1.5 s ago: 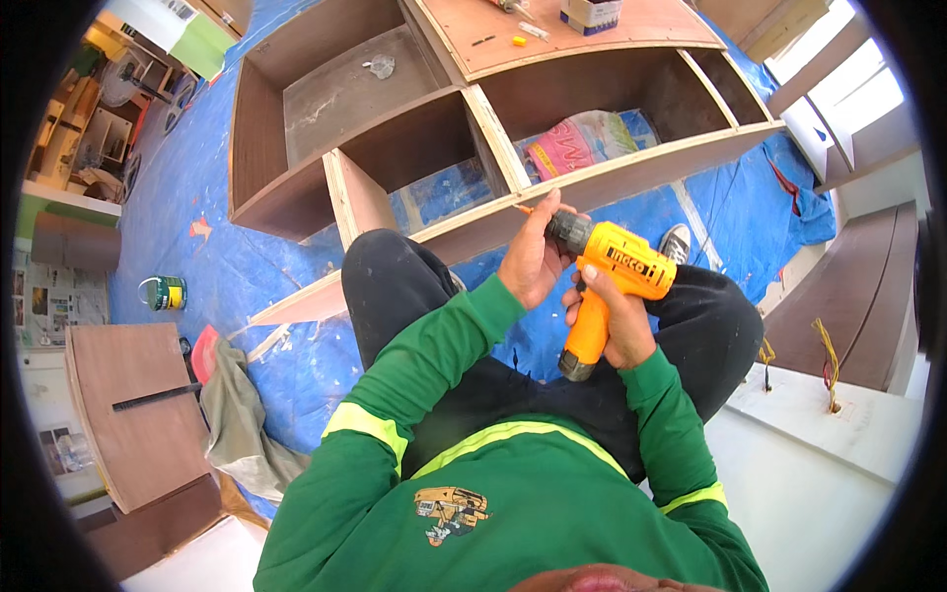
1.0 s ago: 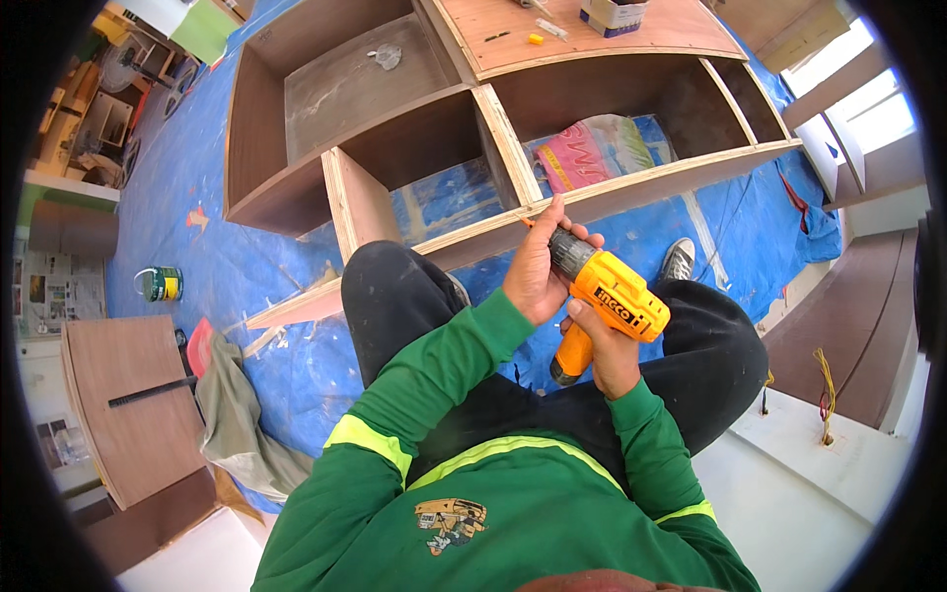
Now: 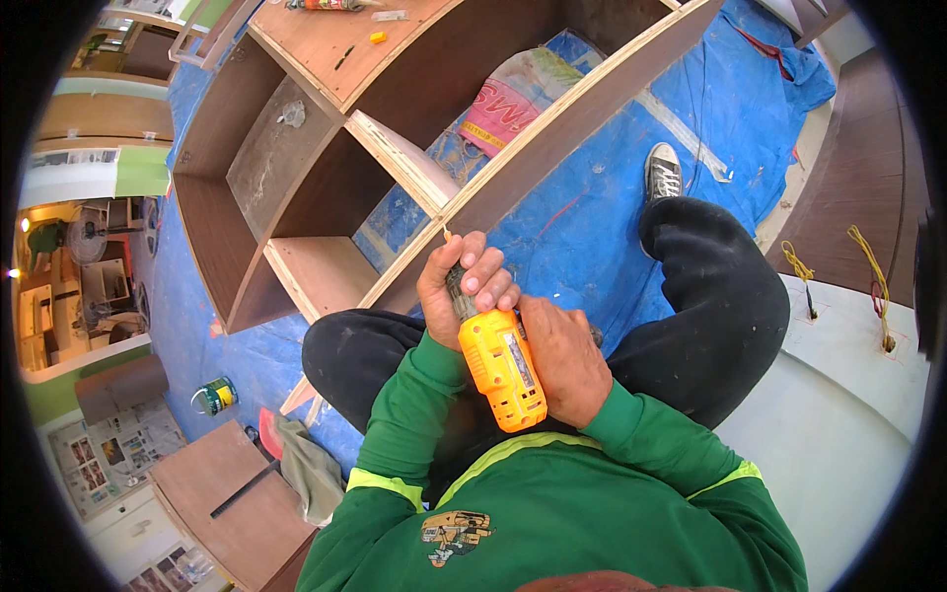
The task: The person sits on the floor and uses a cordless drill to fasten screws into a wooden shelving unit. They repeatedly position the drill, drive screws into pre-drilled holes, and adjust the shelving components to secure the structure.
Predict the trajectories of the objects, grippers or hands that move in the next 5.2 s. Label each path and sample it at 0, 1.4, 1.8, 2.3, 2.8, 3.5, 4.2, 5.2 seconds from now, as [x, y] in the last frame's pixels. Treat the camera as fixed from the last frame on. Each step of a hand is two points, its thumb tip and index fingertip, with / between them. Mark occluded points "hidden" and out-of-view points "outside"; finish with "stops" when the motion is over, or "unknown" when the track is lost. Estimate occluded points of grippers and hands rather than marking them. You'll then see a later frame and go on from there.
yellow cordless drill: [496, 355] [523, 344] [528, 350] [537, 335] [531, 340] [531, 344] [520, 351] [519, 349]
orange countersink drill bit: [447, 235] [487, 195] [483, 216] [502, 211] [495, 221] [487, 233] [474, 251] [475, 250]
left hand: [449, 236]/[461, 266] [379, 161]/[355, 153] [360, 123]/[372, 132] [360, 125]/[367, 136] [355, 127]/[366, 134] [345, 132]/[361, 137] [354, 127]/[369, 135] [353, 130]/[372, 133]
right hand: [513, 358]/[518, 319] [522, 360]/[540, 299] [522, 372]/[539, 316] [532, 359]/[550, 301] [523, 367]/[542, 313] [514, 384]/[531, 320] [512, 400]/[525, 327] [510, 401]/[522, 330]

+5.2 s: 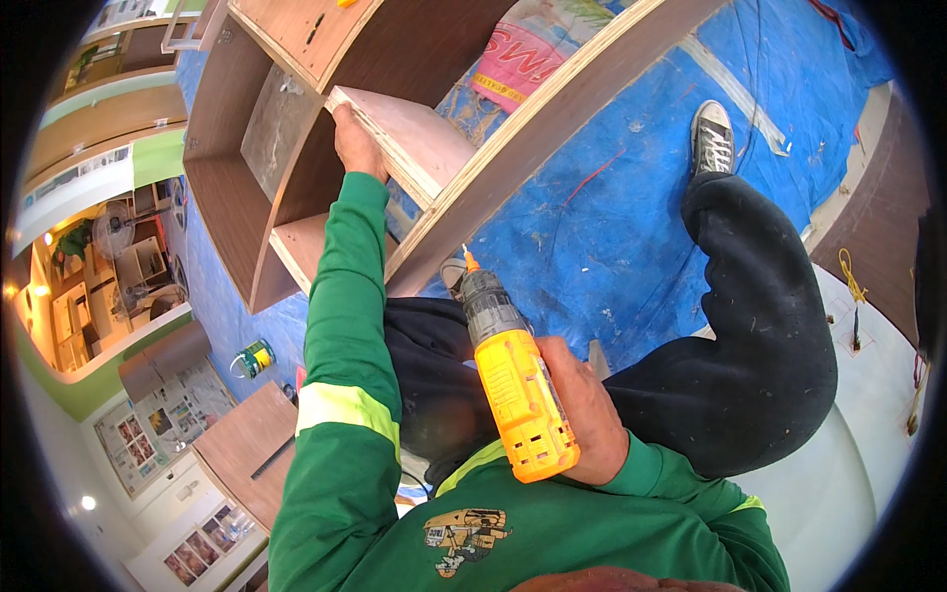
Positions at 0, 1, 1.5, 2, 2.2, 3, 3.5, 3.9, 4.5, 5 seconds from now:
yellow cordless drill: [515, 377] [544, 370] [505, 395] [570, 276] [562, 285] [417, 306] [463, 331] [470, 324] [496, 323] [497, 312]
orange countersink drill bit: [469, 259] [478, 262] [429, 303] [504, 184] [479, 203] [301, 244] [361, 253] [401, 260] [429, 259] [438, 250]
left hand: [343, 104]/[369, 100] [349, 100]/[363, 106] [345, 101]/[358, 109] [287, 439]/[313, 400] outside [269, 278]/[332, 230] [381, 257]/[417, 263] [399, 243]/[425, 257] [438, 237]/[454, 249] [448, 229]/[462, 242]
right hand: [499, 433]/[520, 356] [526, 401]/[536, 362] [500, 427]/[505, 383] [533, 309]/[543, 260] [529, 323]/[539, 273] [436, 310]/[418, 277] [477, 311]/[461, 289] [484, 305]/[473, 287] [516, 303]/[506, 289] [516, 292]/[495, 269]

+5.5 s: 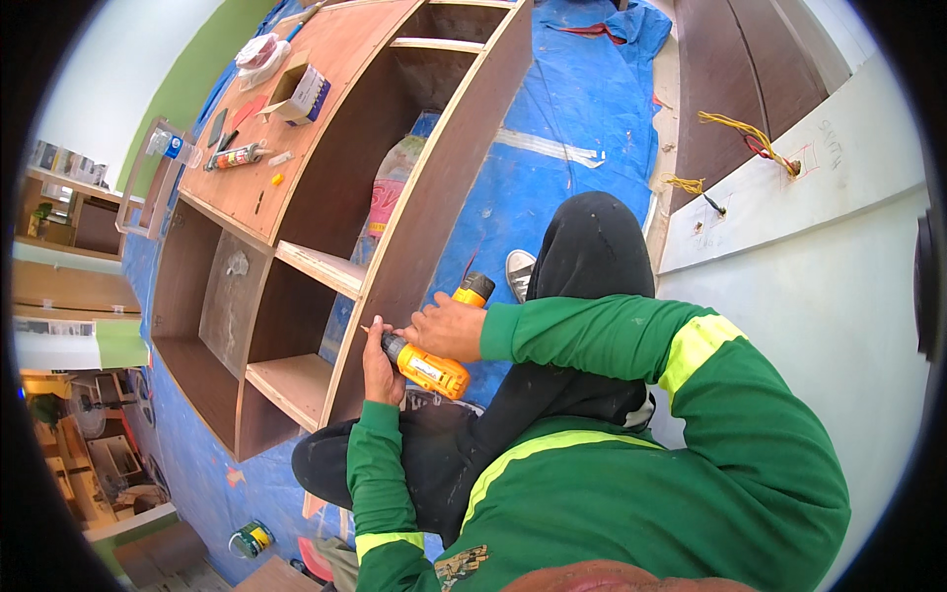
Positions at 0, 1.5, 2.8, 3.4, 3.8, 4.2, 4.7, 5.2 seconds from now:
yellow cordless drill: [428, 366] [427, 368] [423, 371] [420, 373] [379, 351] [389, 316] [386, 313] [395, 365]
orange countersink drill bit: [368, 330] [367, 333] [372, 333] [367, 335] hidden hidden hidden [321, 372]
left hand: [374, 319]/[387, 328] [373, 322]/[387, 330] [372, 322]/[387, 331] [365, 324]/[381, 332] [311, 328]/[341, 325] [318, 331]/[346, 324] [313, 342]/[341, 328] [293, 355]/[323, 359]
right hand: [431, 343]/[417, 333] [432, 344]/[414, 334] [424, 343]/[415, 336] [424, 345]/[412, 336] [403, 354]/[382, 331] [399, 354]/[385, 330] [392, 342]/[384, 326] [410, 389]/[385, 370]

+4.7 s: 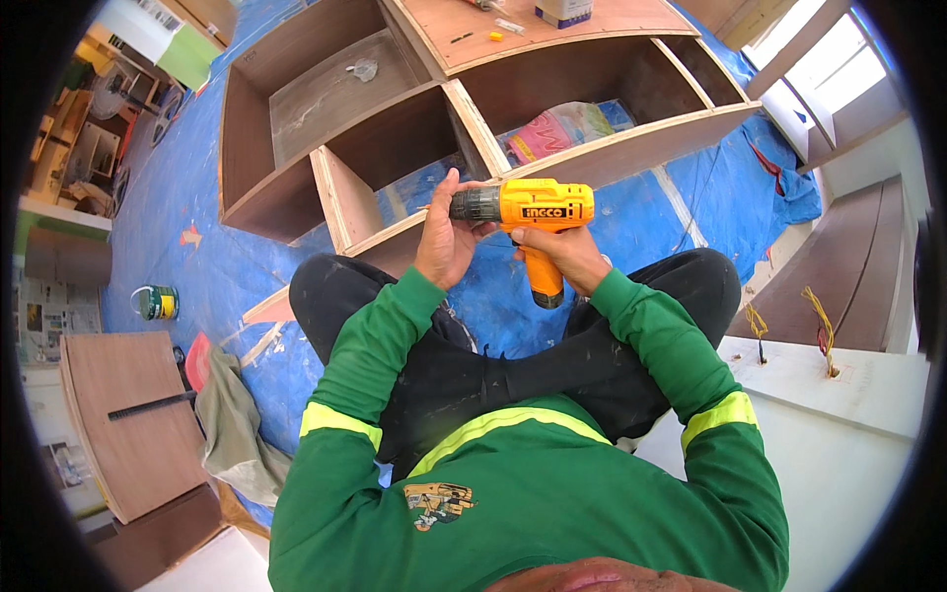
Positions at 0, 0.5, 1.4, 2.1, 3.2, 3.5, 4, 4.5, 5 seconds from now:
yellow cordless drill: [533, 209] [500, 254] [493, 276] [540, 248] [561, 213] [542, 227] [535, 239] [521, 224] [505, 265]
orange countersink drill bit: hidden [428, 202] [443, 196] [456, 43] [468, 41] stops
black screwdriver bit with yellow band: [462, 37] [462, 37] [462, 37] hidden [442, 43] [422, 118] [459, 165] [453, 173] [447, 181]
left hand: [447, 172]/[480, 186] [414, 167]/[441, 194] [432, 165]/[445, 195] [455, 55]/[447, 56] [432, 38]/[442, 33] [404, 107]/[416, 103] [454, 142]/[460, 136] [435, 151]/[452, 156] [436, 156]/[458, 172]
right hand: [516, 235]/[513, 217] [488, 284]/[482, 251] [491, 291]/[492, 258] [531, 254]/[535, 220] [531, 221]/[542, 189] [508, 248]/[513, 210] [506, 260]/[508, 226] [506, 243]/[520, 215] [518, 258]/[514, 228]

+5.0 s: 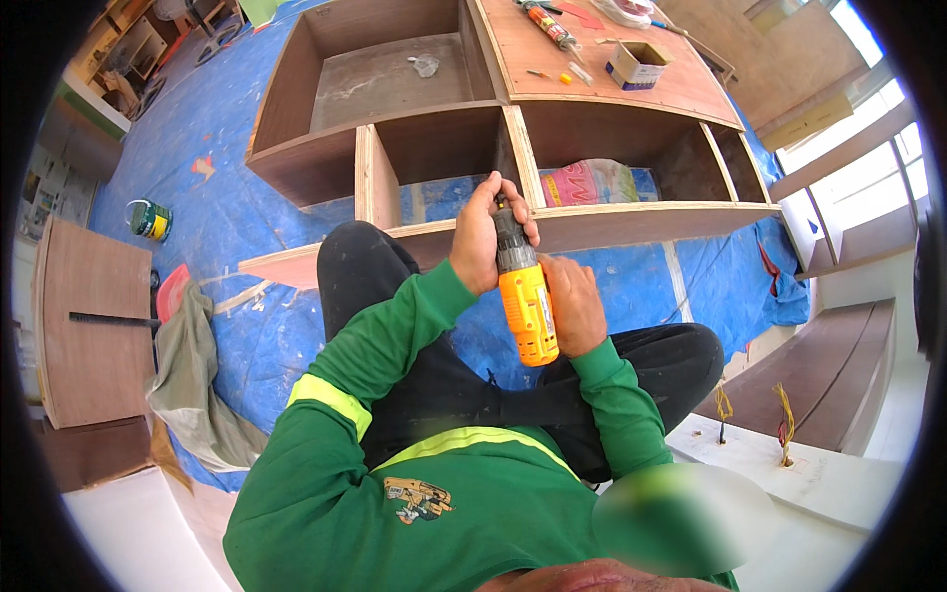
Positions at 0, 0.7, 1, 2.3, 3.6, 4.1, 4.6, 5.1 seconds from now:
yellow cordless drill: [524, 293] [530, 302] [531, 302] [536, 287] [537, 304] [535, 305] [534, 301] [538, 309]
left hand: [492, 173]/[507, 194] [500, 175]/[514, 201] [501, 174]/[516, 202] [483, 168]/[521, 195] [485, 167]/[509, 205] [479, 172]/[505, 207] stops
right hand: [535, 290]/[541, 262] [536, 292]/[545, 277] [537, 293]/[546, 277] [540, 289]/[553, 265] [538, 297]/[544, 272] [539, 296]/[541, 271] [543, 295]/[561, 276] [541, 295]/[547, 276]

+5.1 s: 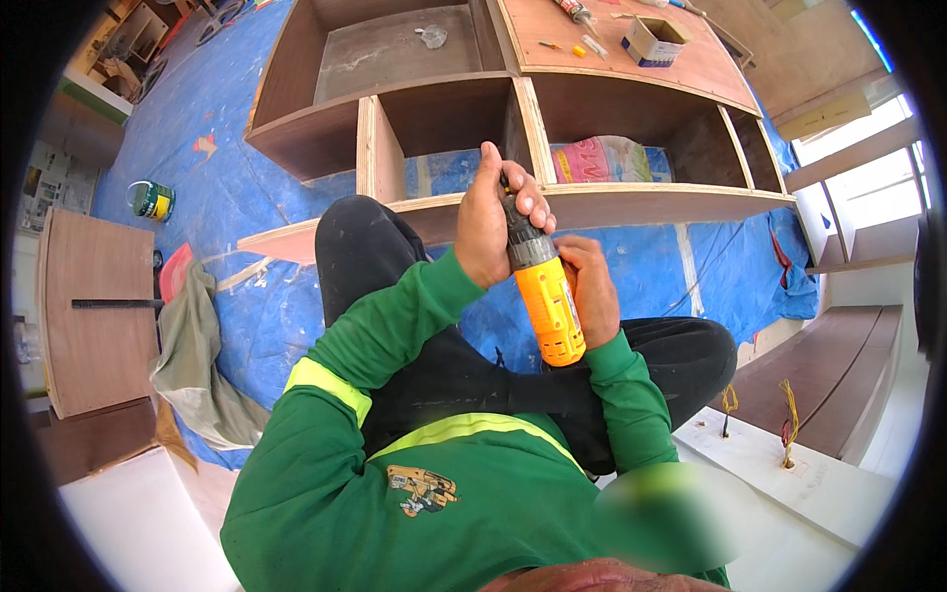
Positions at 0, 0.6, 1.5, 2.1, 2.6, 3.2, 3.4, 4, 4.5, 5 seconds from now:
yellow cordless drill: [545, 292] [546, 294] [547, 296] [554, 291] [550, 287] [543, 290] [543, 287] [731, 256] [719, 312] [706, 310]
black screwdriver bit with yellow band: [505, 182] [508, 185] [510, 185] [526, 175] [523, 175] [514, 180] [513, 177] [772, 150] [750, 199] [726, 201]
left hand: [479, 144]/[510, 183] [479, 146]/[516, 188] [478, 146]/[519, 189] [560, 197]/[561, 217] [569, 209]/[557, 225] [564, 211]/[549, 225] [567, 210]/[550, 223] [722, 61]/[716, 75] [648, 32]/[641, 31] [653, 44]/[653, 44]
right hand: [548, 276]/[555, 256] [540, 284]/[550, 264] [535, 285]/[551, 266] [569, 253]/[556, 248] [554, 260]/[552, 254] [541, 275]/[552, 263] [545, 280]/[557, 266] [721, 241]/[729, 237] [688, 288]/[699, 284] [677, 294]/[687, 285]

